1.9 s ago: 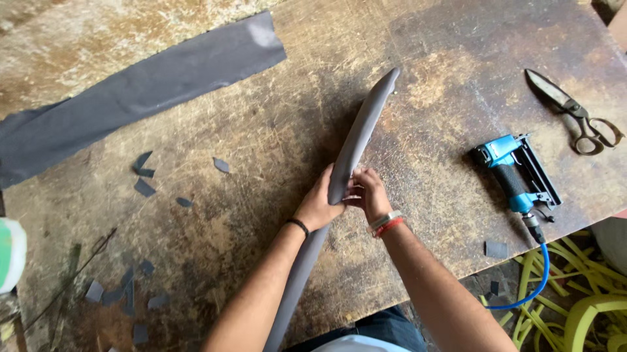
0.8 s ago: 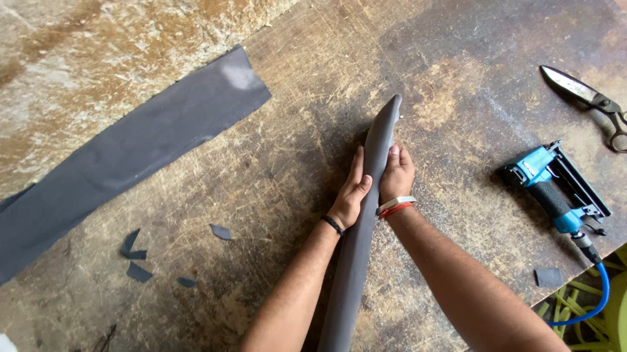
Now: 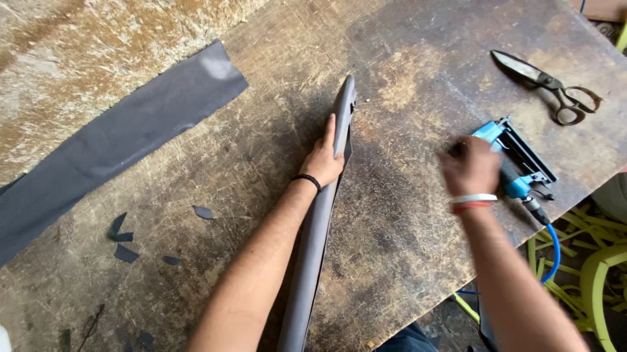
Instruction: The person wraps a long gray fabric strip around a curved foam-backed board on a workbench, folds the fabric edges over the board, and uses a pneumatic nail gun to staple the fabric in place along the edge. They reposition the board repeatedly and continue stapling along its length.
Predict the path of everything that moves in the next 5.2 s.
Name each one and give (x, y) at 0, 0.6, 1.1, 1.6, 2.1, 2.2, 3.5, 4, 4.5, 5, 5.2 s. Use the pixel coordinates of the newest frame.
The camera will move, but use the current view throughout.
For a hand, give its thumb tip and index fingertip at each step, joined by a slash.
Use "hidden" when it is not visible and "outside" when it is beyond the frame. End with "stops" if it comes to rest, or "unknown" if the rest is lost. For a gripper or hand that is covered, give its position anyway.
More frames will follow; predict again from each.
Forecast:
long board wrapped in gray fabric: (315, 235) (312, 233) (308, 230) (309, 230) (317, 236) (317, 236) (309, 233) (308, 234) (307, 239) (312, 236) (322, 217)
blue pneumatic staple gun: (509, 161) (468, 149) (379, 123) (373, 150) (416, 157) (416, 157) (416, 157) (384, 159) (363, 179) (397, 179) (401, 187)
left hand: (343, 155)/(330, 111) (338, 147)/(326, 102) (334, 153)/(323, 109) (333, 165)/(322, 111) (359, 148)/(333, 105) (357, 143)/(332, 108) (325, 197)/(311, 157) (323, 194)/(311, 152) (323, 195)/(312, 151) (325, 194)/(312, 148) (345, 167)/(326, 124)
right hand: (439, 156)/(454, 146) (447, 154)/(454, 137) (369, 129)/(375, 132) (366, 158)/(373, 156) (348, 182)/(341, 199) (337, 181)/(333, 200) (364, 179)/(375, 164) (376, 168)/(384, 165) (358, 188)/(364, 185) (376, 194)/(384, 159) (346, 207)/(347, 208)

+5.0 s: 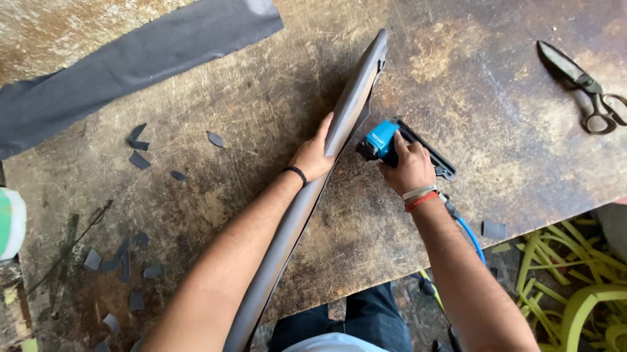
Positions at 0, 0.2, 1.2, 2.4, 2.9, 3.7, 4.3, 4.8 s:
long board wrapped in gray fabric: (310, 191) (324, 175) (332, 168) (323, 175) (325, 175) (338, 199) (367, 178) (363, 169)
blue pneumatic staple gun: (404, 152) (406, 161) (406, 161) (370, 162) (406, 180) (413, 197) stops
left hand: (332, 154)/(330, 106) (356, 132)/(349, 85) (354, 149)/(347, 114) (328, 175)/(324, 132) (327, 173)/(325, 126) (329, 211)/(334, 178) (349, 203)/(350, 168) (324, 205)/(335, 180)
right hand: (380, 165)/(396, 132) (348, 170)/(349, 174) (350, 146)/(342, 149) (366, 174)/(372, 173) (382, 188)/(400, 161) (359, 185)/(348, 193) (353, 202)/(349, 196) (372, 181)/(360, 184)

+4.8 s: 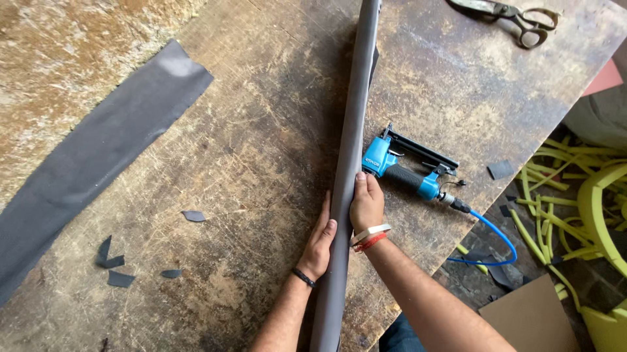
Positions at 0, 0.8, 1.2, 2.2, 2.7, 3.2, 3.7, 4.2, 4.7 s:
long board wrapped in gray fabric: (348, 166) (343, 167) (340, 171) (340, 164) (346, 171) (351, 182) (346, 172) (345, 180) (337, 179)
blue pneumatic staple gun: (407, 164) (407, 164) (397, 163) (373, 193) (420, 180) stops
left hand: (330, 218)/(327, 190) (344, 207)/(331, 165) (340, 198)/(326, 155) (337, 204)/(320, 155) (360, 198)/(333, 151) (333, 274)/(325, 240) (350, 212)/(335, 177) (332, 255)/(318, 211) (323, 247)/(307, 204)
right hand: (362, 174)/(352, 183) (355, 186)/(359, 188) (393, 179)/(391, 143) (368, 204)/(374, 192) (373, 210)/(382, 194) (363, 215)/(354, 225) (346, 218)/(337, 219) (344, 228)/(346, 225) (407, 186)/(411, 157)

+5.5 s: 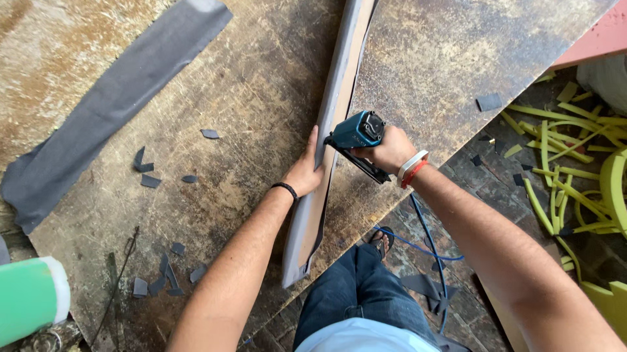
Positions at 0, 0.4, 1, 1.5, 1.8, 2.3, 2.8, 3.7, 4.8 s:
long board wrapped in gray fabric: (338, 98) (337, 99) (348, 113) (338, 122) (337, 106) (334, 92) (332, 89) (335, 112) (333, 114)
blue pneumatic staple gun: (359, 142) (375, 150) (402, 138) (402, 138) (402, 138) (393, 124) (349, 163) (349, 205) (394, 159)
left hand: (325, 164)/(312, 123) (328, 172)/(313, 124) (338, 181)/(326, 152) (326, 219)/(317, 185) (325, 189)/(309, 162) (314, 198)/(300, 161) (312, 195)/(299, 157) (319, 224)/(297, 183) (311, 246)/(293, 203)
right hand: (355, 153)/(365, 147) (368, 162)/(379, 153) (343, 197)/(338, 207) (339, 190)/(331, 196) (326, 184)/(319, 187) (378, 149)/(389, 108) (348, 171)/(361, 165) (350, 215)/(359, 203) (389, 174)/(402, 161)

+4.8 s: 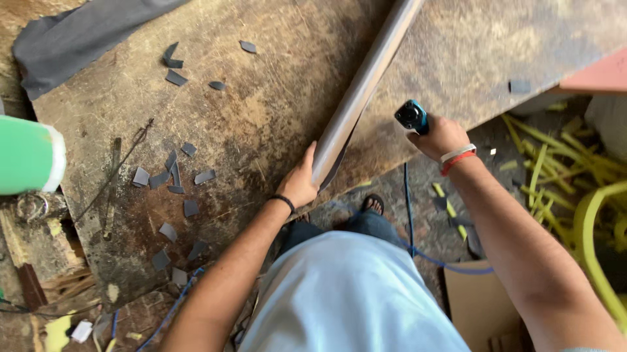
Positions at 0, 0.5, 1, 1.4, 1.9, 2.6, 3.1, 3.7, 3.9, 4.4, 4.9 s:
long board wrapped in gray fabric: (378, 61) (290, 117) stops
blue pneumatic staple gun: (419, 121) (344, 112) (227, 117) (170, 156) (165, 162) (139, 176) (167, 165) (167, 158) (152, 162) (192, 171) (267, 166)
thin metal rod: (113, 171) (113, 171) (113, 171) (119, 164) (156, 161) outside outside outside outside outside hidden
silver strip of staples: hidden hidden hidden hidden hidden hidden hidden outside (69, 154) (148, 157) hidden
left hand: (317, 185)/(313, 139) (317, 159)/(297, 130) (221, 157)/(206, 156) (102, 185)/(103, 181) (116, 189)/(115, 187) outside outside outside (56, 145)/(44, 137) (141, 145)/(132, 134) (179, 204)/(210, 198)
right hand: (409, 136)/(424, 128) (337, 120)/(334, 111) (238, 111)/(241, 119) (178, 147)/(180, 141) (170, 154)/(176, 147) (145, 171)/(151, 162) (172, 164)/(178, 155) (177, 153)/(181, 145) (171, 157)/(169, 146) (217, 167)/(207, 152) (294, 164)/(284, 145)

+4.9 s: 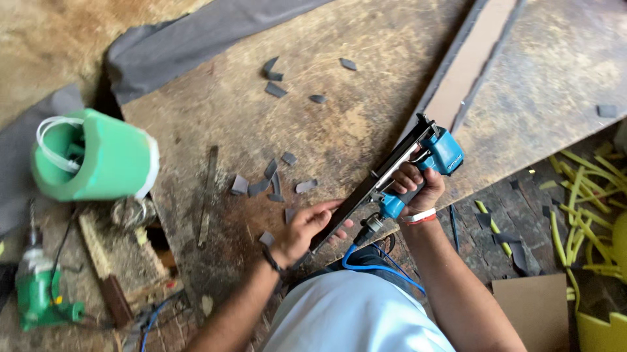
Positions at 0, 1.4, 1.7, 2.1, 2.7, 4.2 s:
long board wrapped in gray fabric: (470, 54) (472, 67) (471, 67) (476, 59) (453, 67) (390, 192)
blue pneumatic staple gun: (411, 171) (438, 162) (439, 160) (519, 111) (554, 104) (554, 104)
left hand: (329, 206)/(347, 201) (399, 187)/(386, 175) (401, 189)/(386, 174) (395, 180)/(383, 170) (362, 173)/(356, 163) (413, 184)/(406, 144)
right hand: (430, 170)/(416, 153) (430, 180)/(440, 182) (434, 180)/(439, 181) (492, 133)/(503, 96) (457, 72)/(446, 55) (475, 86)/(457, 101)

